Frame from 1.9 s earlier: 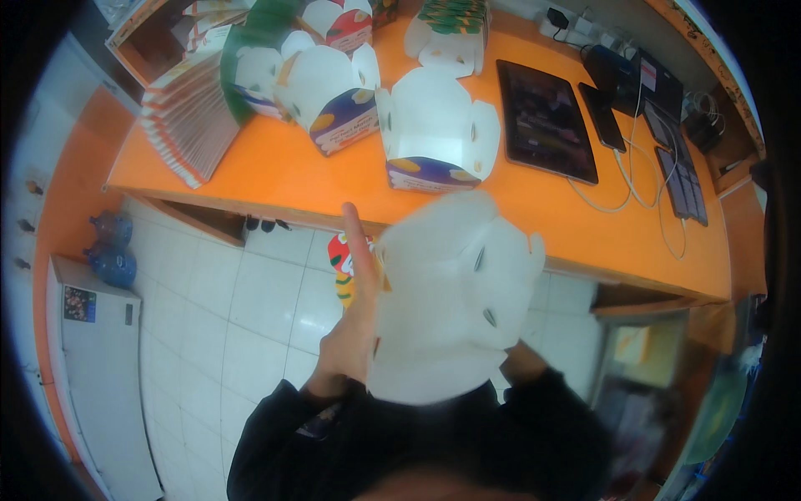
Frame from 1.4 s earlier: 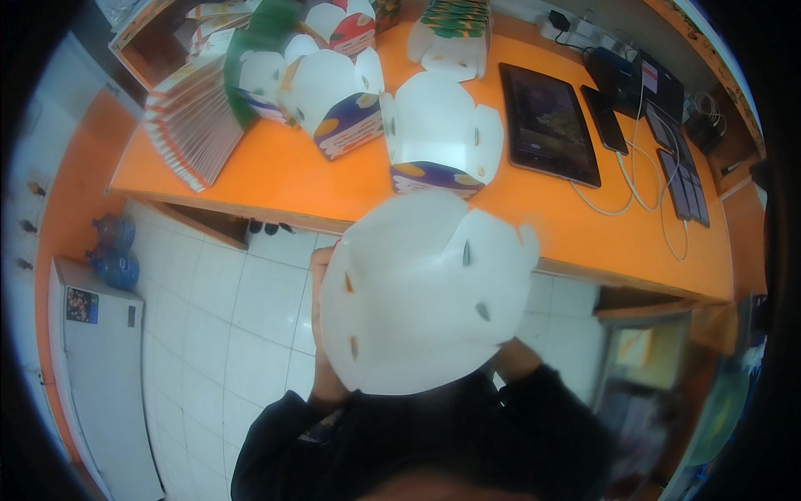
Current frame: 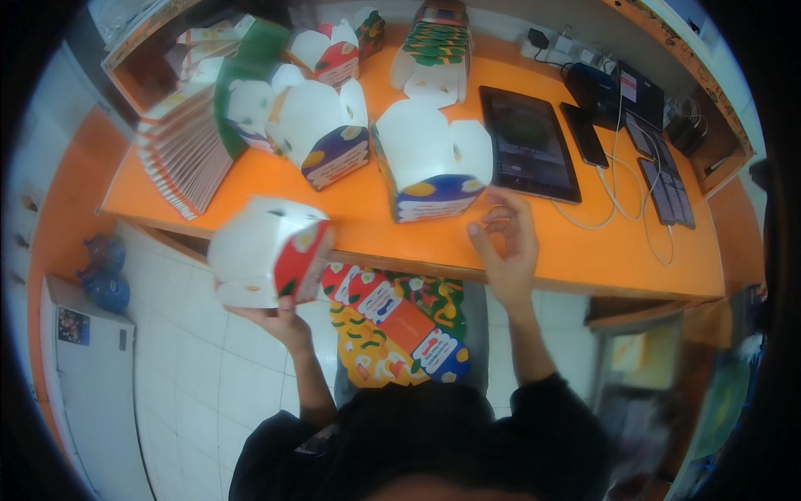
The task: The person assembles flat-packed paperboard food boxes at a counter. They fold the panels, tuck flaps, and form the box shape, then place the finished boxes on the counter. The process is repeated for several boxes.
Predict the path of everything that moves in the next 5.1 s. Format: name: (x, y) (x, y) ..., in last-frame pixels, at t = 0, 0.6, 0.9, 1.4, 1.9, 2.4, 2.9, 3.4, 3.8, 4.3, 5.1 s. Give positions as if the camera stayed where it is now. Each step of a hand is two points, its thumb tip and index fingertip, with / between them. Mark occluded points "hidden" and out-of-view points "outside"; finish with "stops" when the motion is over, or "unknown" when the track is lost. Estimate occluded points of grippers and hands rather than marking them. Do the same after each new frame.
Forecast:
assembled colorful paper food box: (272, 254) (249, 184) stops
assembled colorful paper food box: (432, 160) (351, 185) (360, 187) stops
left hand: (287, 293)/(220, 278) (291, 229)/(213, 223) (330, 288)/(258, 274) (355, 310)/(331, 287) (369, 315)/(342, 292) (375, 318)/(344, 295) (390, 314)/(368, 283) (405, 310)/(381, 276) (404, 311)/(375, 272) (419, 294)/(408, 276) (412, 292)/(405, 274)
right hand: (464, 234)/(486, 185) (422, 255)/(430, 195) (538, 165)/(540, 151) (572, 131)/(562, 118) (430, 333)/(425, 326) (424, 282)/(433, 272) (423, 301)/(427, 277) (544, 176)/(544, 169) (572, 161)/(567, 140) (419, 300)/(424, 275) (434, 292)/(442, 273)

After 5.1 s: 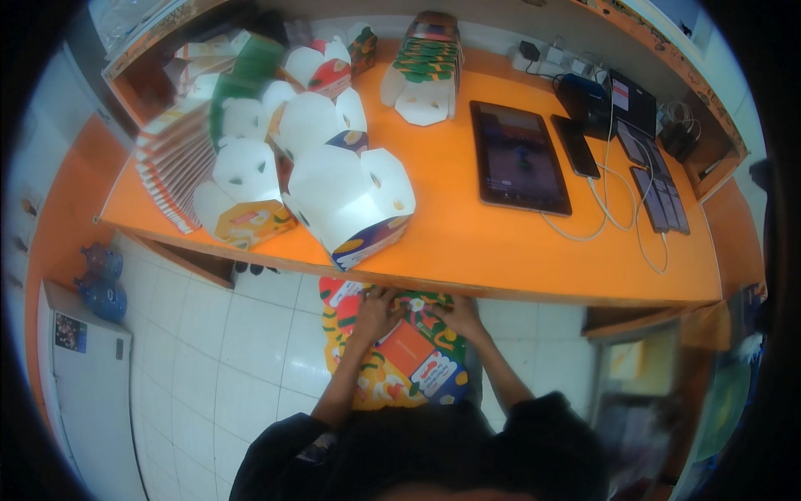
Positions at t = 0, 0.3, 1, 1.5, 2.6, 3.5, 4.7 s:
colorful foldable paperboard box blank: (404, 348) (404, 348) (404, 348) (400, 349) (395, 351) (391, 368) (356, 388)
left hand: (407, 308)/(400, 290) (400, 307)/(396, 294) (388, 304)/(386, 294) (393, 308)/(389, 293) (371, 313)/(363, 303) (363, 375)/(361, 358) (307, 375)/(345, 345)
right hand: (429, 308)/(437, 289) (439, 305)/(446, 289) (447, 303)/(451, 299) (451, 294)/(457, 286) (465, 292)/(469, 283) (416, 332)/(440, 291) (400, 367)/(391, 314)

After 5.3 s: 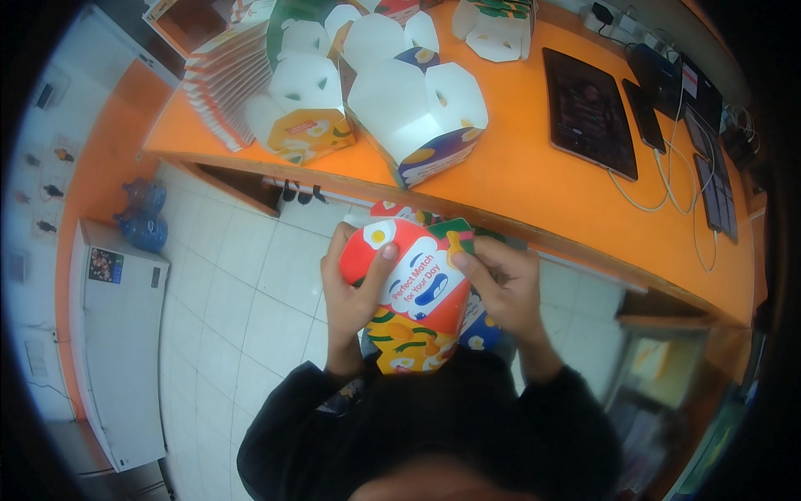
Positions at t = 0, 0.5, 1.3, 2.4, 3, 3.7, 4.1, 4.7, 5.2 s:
colorful foldable paperboard box blank: (416, 291) (419, 283) (355, 268) (322, 255) (344, 246) (369, 292) (406, 346) (436, 308) (472, 332)
left hand: (395, 250)/(372, 246) (306, 269)/(411, 229) (353, 359)/(362, 290) (364, 354)/(357, 298) (347, 354)/(358, 300) (345, 393)/(353, 349) (280, 385)/(353, 310) (412, 342)/(431, 262) (442, 369)/(464, 321)
right hand: (452, 263)/(450, 244) (468, 276)/(459, 264) (414, 358)/(411, 340) (397, 337)/(426, 249) (389, 353)/(416, 216) (380, 365)/(347, 240) (406, 385)/(357, 270) (424, 326)/(448, 220) (481, 294)/(498, 226)

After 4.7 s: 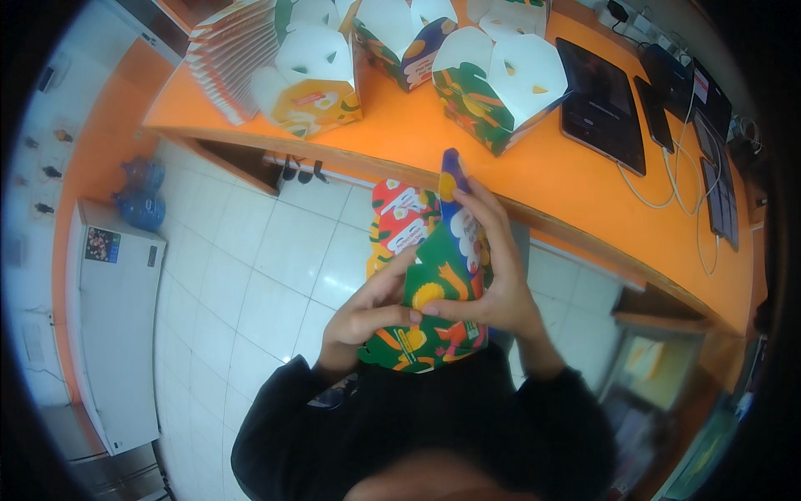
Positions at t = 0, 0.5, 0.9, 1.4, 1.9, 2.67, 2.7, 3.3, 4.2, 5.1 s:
colorful foldable paperboard box blank: (441, 291) (475, 317) (476, 311) (455, 305) (439, 267) (438, 254) (438, 254) (440, 255) (434, 253) (409, 227)
left hand: (414, 324)/(436, 243) (443, 354)/(467, 305) (437, 331)/(449, 301) (427, 325)/(447, 282) (434, 289)/(442, 254) (440, 249)/(434, 243) (439, 249)/(434, 243) (365, 215)/(404, 200) (423, 252)/(404, 217) (430, 271)/(420, 233)
right hand: (428, 309)/(456, 200) (486, 278)/(506, 209) (535, 259)/(550, 217) (458, 308)/(466, 239) (452, 274)/(450, 249) (465, 251)/(461, 235) (464, 251)/(460, 235) (473, 246)/(472, 235) (458, 266)/(460, 254) (440, 253)/(452, 245)

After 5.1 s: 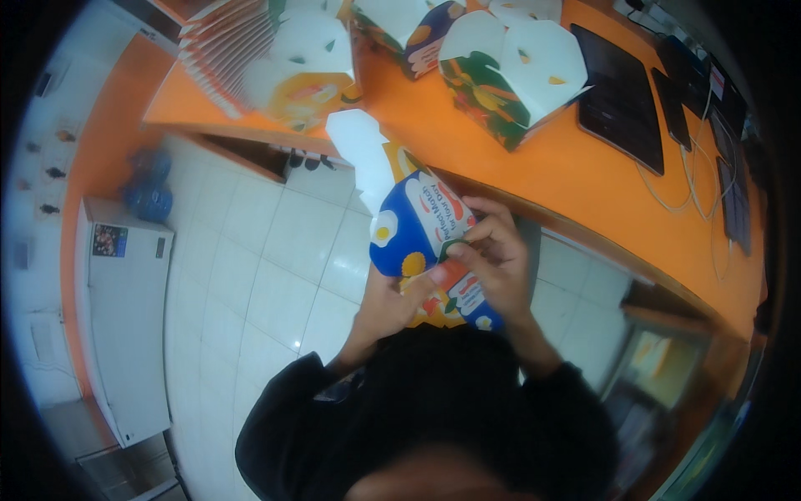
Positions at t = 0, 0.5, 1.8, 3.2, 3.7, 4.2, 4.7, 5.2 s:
colorful foldable paperboard box blank: (417, 225) (413, 287) (445, 292) (428, 288) (431, 287) (429, 292) (427, 295) (421, 307)
left hand: (438, 272)/(428, 231) (397, 335)/(407, 310) (430, 270)/(441, 246) (425, 269)/(431, 247) (424, 269)/(430, 246) (421, 272)/(436, 251) (407, 264)/(426, 256) (411, 285)/(422, 274)
right hand: (449, 253)/(461, 245) (436, 311)/(425, 294) (470, 267)/(465, 248) (456, 254)/(447, 227) (459, 256)/(445, 228) (459, 265)/(446, 232) (463, 260)/(434, 234) (452, 284)/(433, 246)

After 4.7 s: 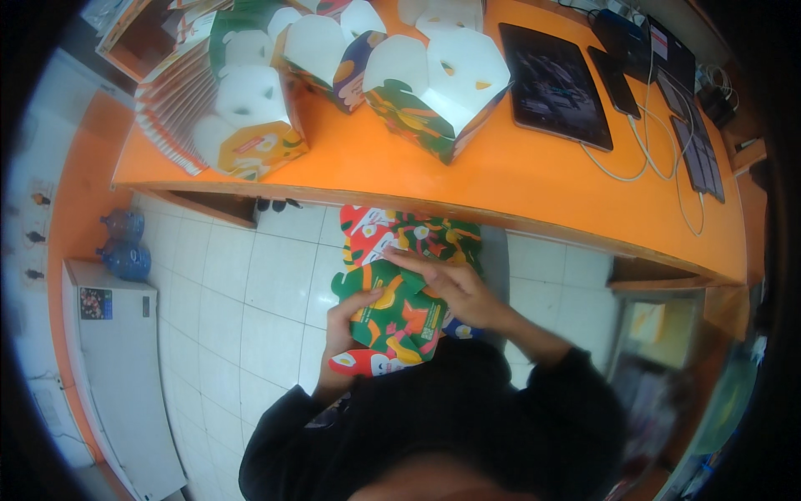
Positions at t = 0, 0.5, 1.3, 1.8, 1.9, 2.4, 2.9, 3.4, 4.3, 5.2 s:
colorful foldable paperboard box blank: (394, 316) (390, 328) (380, 278) (396, 301) (397, 308) (399, 318) (399, 319) (405, 292) (373, 277) (352, 256)
left hand: (371, 290)/(390, 279) (375, 309)/(385, 297) (313, 281)/(373, 247) (399, 341)/(404, 303) (398, 346)/(405, 307) (396, 368)/(412, 297) (400, 345)/(402, 309) (403, 312)/(404, 282) (398, 318)/(389, 278) (379, 317)/(376, 290)
right hand: (420, 277)/(390, 258) (415, 302)/(391, 269) (414, 303)/(396, 274) (409, 299)/(404, 228) (415, 300)/(409, 228) (415, 319)/(407, 237) (429, 305)/(423, 291) (433, 273)/(427, 263) (422, 310)/(430, 291) (409, 295)/(433, 290)

